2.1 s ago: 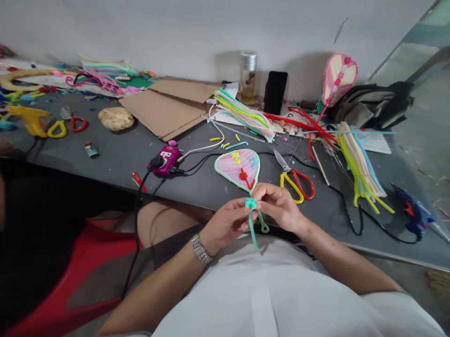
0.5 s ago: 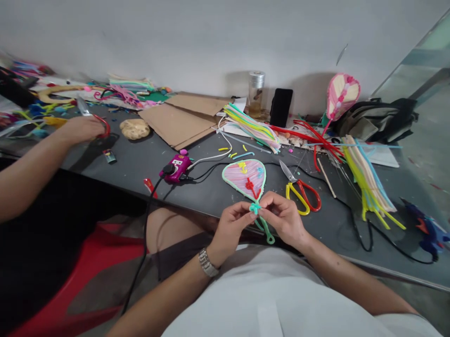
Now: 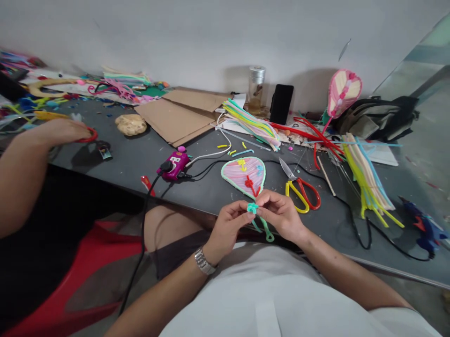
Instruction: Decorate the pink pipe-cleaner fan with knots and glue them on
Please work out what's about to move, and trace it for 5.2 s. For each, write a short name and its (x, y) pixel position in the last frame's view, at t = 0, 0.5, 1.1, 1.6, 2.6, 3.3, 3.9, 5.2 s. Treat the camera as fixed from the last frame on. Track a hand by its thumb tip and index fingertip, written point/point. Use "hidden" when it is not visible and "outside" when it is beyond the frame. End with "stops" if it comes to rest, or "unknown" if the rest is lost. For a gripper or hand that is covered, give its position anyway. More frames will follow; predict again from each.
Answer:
teal pipe-cleaner knot: (252, 209) (249, 206) (244, 198) (233, 177) (230, 171) (220, 165) (242, 195) (258, 215)
left hand: (257, 214)/(253, 215) (253, 209)/(250, 209) (250, 204)/(245, 206) (236, 178)/(234, 181) (232, 175)/(227, 177) (218, 164)/(220, 173) (244, 200)/(242, 194) (260, 221)/(260, 218)
right hand: (255, 210)/(258, 211) (258, 214)/(261, 207) (251, 210)/(253, 205) (243, 194)/(243, 195) (243, 183)/(241, 189) (243, 178)/(241, 183) (267, 204)/(262, 203) (266, 218)/(259, 217)

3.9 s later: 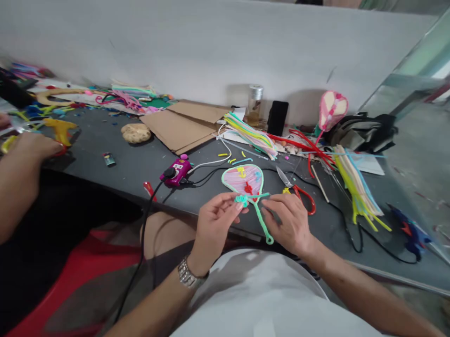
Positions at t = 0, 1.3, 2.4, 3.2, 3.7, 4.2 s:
teal pipe-cleaner knot: (243, 199) (257, 218) (255, 217) stops
left hand: (245, 203)/(243, 198) (260, 224)/(259, 221) (261, 221)/(258, 220) (260, 216)/(257, 220) (258, 222)/(256, 219) (258, 221)/(257, 223)
right hand: (266, 208)/(261, 206) (265, 220)/(259, 220) (262, 222)/(261, 227) (262, 219)/(256, 222) stops

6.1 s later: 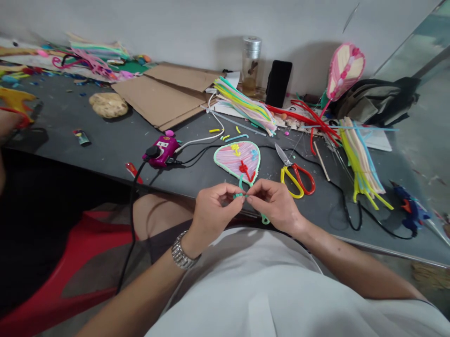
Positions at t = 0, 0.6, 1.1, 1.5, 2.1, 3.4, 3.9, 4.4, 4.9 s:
right hand: (248, 199)/(249, 202) (248, 196)/(250, 198) (251, 199)/(252, 204) (250, 195)/(252, 199) (244, 193)/(247, 196) stops

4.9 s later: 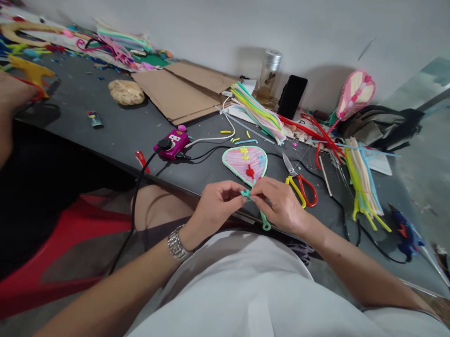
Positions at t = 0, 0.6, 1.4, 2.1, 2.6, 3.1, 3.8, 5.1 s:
teal pipe-cleaner knot: (245, 194) (244, 195) (242, 191) (243, 190) (246, 196) (241, 192) (245, 195) (240, 203)
left hand: (252, 200)/(249, 198) (243, 197)/(246, 198) (244, 194)/(246, 193) (249, 194)/(247, 191) (247, 198)/(248, 199) (249, 200)/(244, 192) (245, 199)/(246, 197) (251, 208)/(243, 208)
right hand: (253, 196)/(252, 201) (248, 196)/(250, 201) (245, 195)/(249, 198) (251, 194)/(248, 199) (247, 199)/(251, 202) (250, 192)/(246, 192) (248, 196)/(253, 201) (238, 204)/(248, 207)

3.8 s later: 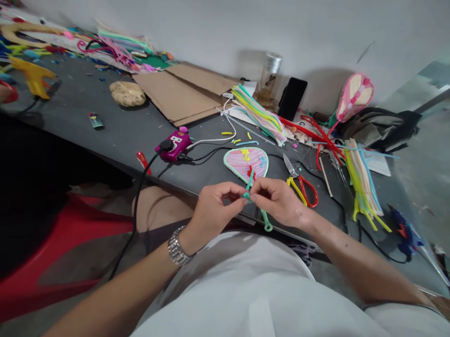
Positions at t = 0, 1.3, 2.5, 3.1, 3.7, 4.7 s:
teal pipe-cleaner knot: (247, 196) (243, 204) (246, 204) (245, 203) (248, 199) (239, 202)
left hand: (248, 200)/(249, 198) (254, 208)/(245, 209) (250, 200)/(245, 203) (253, 205)/(246, 206) (252, 199)/(250, 200) (242, 202)/(237, 206)
right hand: (251, 197)/(255, 202) (242, 204)/(251, 208) (249, 203)/(251, 207) (247, 205)/(251, 207) (250, 198)/(253, 202) (250, 202)/(248, 201)

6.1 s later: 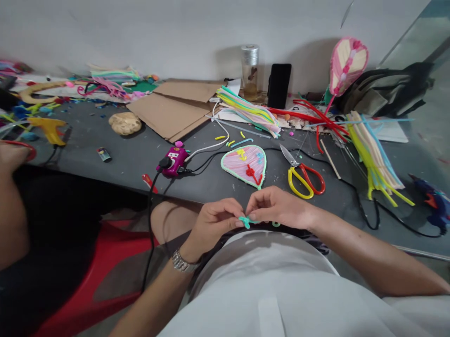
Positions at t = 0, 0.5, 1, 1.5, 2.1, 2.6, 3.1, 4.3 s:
teal pipe-cleaner knot: (245, 221) (243, 215) (241, 206) (243, 208) (244, 210) (249, 202) (251, 197) (252, 195)
left hand: (247, 221)/(243, 222) (246, 214)/(241, 217) (242, 205)/(241, 211) (245, 207)/(242, 212) (246, 209)/(243, 217) (249, 202)/(248, 205) (253, 201)/(252, 201) (254, 196)/(251, 199)
right hand: (248, 221)/(250, 219) (245, 218)/(250, 219) (247, 205)/(247, 209) (245, 211)/(249, 209) (249, 210)/(249, 215) (256, 203)/(256, 207) (258, 198)/(256, 204) (259, 195)/(258, 200)

